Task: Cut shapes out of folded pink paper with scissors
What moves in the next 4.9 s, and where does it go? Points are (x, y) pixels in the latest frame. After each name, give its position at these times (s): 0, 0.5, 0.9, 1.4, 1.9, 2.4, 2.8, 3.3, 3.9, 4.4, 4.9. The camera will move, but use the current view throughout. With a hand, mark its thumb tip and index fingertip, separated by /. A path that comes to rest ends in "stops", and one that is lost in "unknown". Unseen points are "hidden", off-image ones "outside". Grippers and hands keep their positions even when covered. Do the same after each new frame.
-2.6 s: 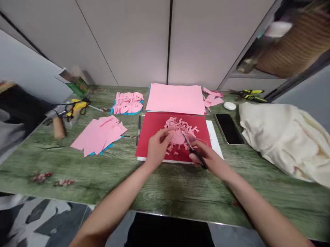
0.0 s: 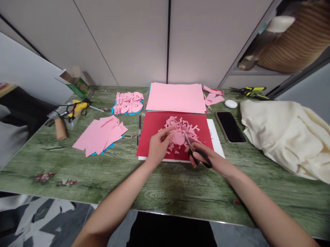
black-handled scissors: (193, 150) (201, 153) (200, 153) (198, 153) (198, 152) (198, 151) (196, 150) (198, 149) (202, 141) (207, 138) (205, 139)
folded pink paper cutout: (177, 137) (174, 135) (177, 139) (179, 140) (179, 140) (178, 139) (177, 135) (183, 133) (187, 141) (194, 144) (191, 146)
left hand: (173, 134)/(175, 127) (169, 131)/(172, 126) (174, 135)/(175, 129) (177, 136)/(179, 133) (177, 136)/(179, 131) (176, 136)/(177, 130) (172, 134)/(174, 127) (171, 132)/(168, 129) (180, 142)/(177, 141) (192, 157)/(189, 151) (190, 149)/(186, 153)
right hand: (191, 152)/(188, 154) (203, 160)/(198, 156) (199, 157)/(197, 155) (196, 157)/(196, 156) (196, 156)/(197, 155) (193, 156)/(194, 154) (192, 157)/(192, 149) (192, 155)/(195, 151) (191, 146)/(197, 137) (197, 143)/(204, 134) (195, 145)/(199, 136)

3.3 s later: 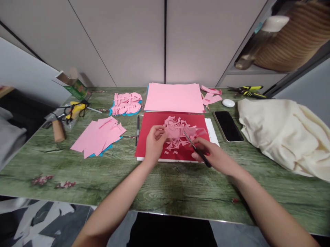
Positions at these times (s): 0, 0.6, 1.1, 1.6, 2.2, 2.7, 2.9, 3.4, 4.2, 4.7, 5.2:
black-handled scissors: (196, 149) (199, 140) (205, 137) (202, 139) (202, 139) (187, 154) (187, 154) (187, 154) (187, 153) stops
folded pink paper cutout: (180, 132) (185, 141) (191, 144) (189, 146) (181, 137) (170, 133) (172, 134) (172, 134) (170, 134) stops
left hand: (168, 132)/(165, 129) (178, 142)/(174, 141) (190, 157)/(187, 151) (187, 149)/(184, 153) (181, 140)/(180, 145) (173, 135)/(174, 139) stops
right hand: (190, 155)/(192, 150) (189, 146)/(195, 137) (195, 142)/(201, 133) (193, 145)/(197, 135) (192, 145)/(196, 137) (182, 159)/(182, 154) stops

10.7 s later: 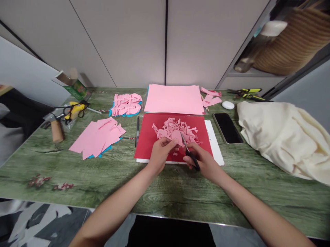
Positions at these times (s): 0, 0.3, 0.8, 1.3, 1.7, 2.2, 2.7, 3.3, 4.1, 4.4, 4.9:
black-handled scissors: (188, 152) (188, 152) (188, 152) (188, 151) (189, 151) (189, 151) (199, 143) (199, 149) (199, 154) (189, 158) (189, 156)
folded pink paper cutout: (174, 137) (175, 137) (174, 137) (175, 137) (175, 136) (175, 137) (184, 142) (181, 146) (175, 134) (182, 137) (185, 142)
left hand: (177, 140)/(176, 144) (179, 141)/(176, 145) (179, 142)/(178, 146) (179, 141)/(176, 146) (178, 141)/(175, 145) (176, 139)/(173, 145) (184, 145)/(181, 149) (175, 137)/(173, 141) (168, 135)/(169, 137) (169, 136)/(170, 139) (177, 140)/(177, 146)
right hand: (183, 158)/(185, 153) (184, 157)/(187, 152) (183, 157)/(185, 152) (184, 157)/(186, 153) (184, 156)/(186, 152) (184, 156)/(186, 151) (191, 146)/(193, 142) (190, 156)/(194, 146) (193, 160)/(194, 154) (183, 164)/(187, 161) (184, 161)/(186, 162)

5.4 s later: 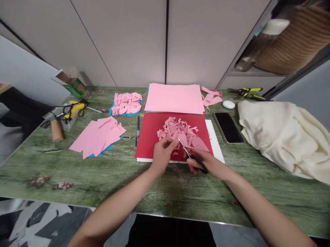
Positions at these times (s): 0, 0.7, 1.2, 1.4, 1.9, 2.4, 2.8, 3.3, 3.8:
left hand: (178, 140)/(177, 146) (178, 140)/(177, 145) (177, 140)/(176, 145) (177, 140)/(176, 144) (175, 140)/(174, 144) (177, 141)/(177, 145) (176, 141)/(175, 145) (177, 141)/(177, 143) (173, 135)/(173, 129)
right hand: (186, 161)/(189, 164) (186, 161)/(194, 168) (184, 159)/(188, 162) (184, 159)/(186, 160) (182, 159)/(184, 159) (183, 157)/(184, 158) (180, 159)/(183, 158) (178, 158)/(180, 158) (186, 163)/(186, 155)

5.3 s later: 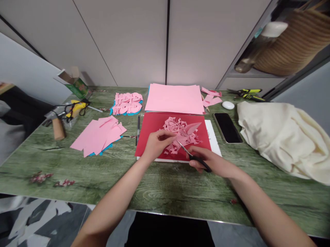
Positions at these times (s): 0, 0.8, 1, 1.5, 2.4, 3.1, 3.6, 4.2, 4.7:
left hand: (175, 138)/(176, 135) (176, 138)/(175, 136) (176, 138)/(174, 136) (175, 137)/(173, 136) (177, 138)/(173, 140) (178, 139)/(175, 141) (178, 139)/(174, 142) (182, 142)/(178, 145) (181, 142)/(177, 144)
right hand: (188, 163)/(192, 161) (188, 162)/(191, 161) (188, 160)/(190, 160) (187, 158)/(189, 158) (186, 160)/(187, 157) (186, 156)/(189, 156) (185, 157)/(186, 155) (188, 160)/(189, 158) (191, 157)/(191, 160)

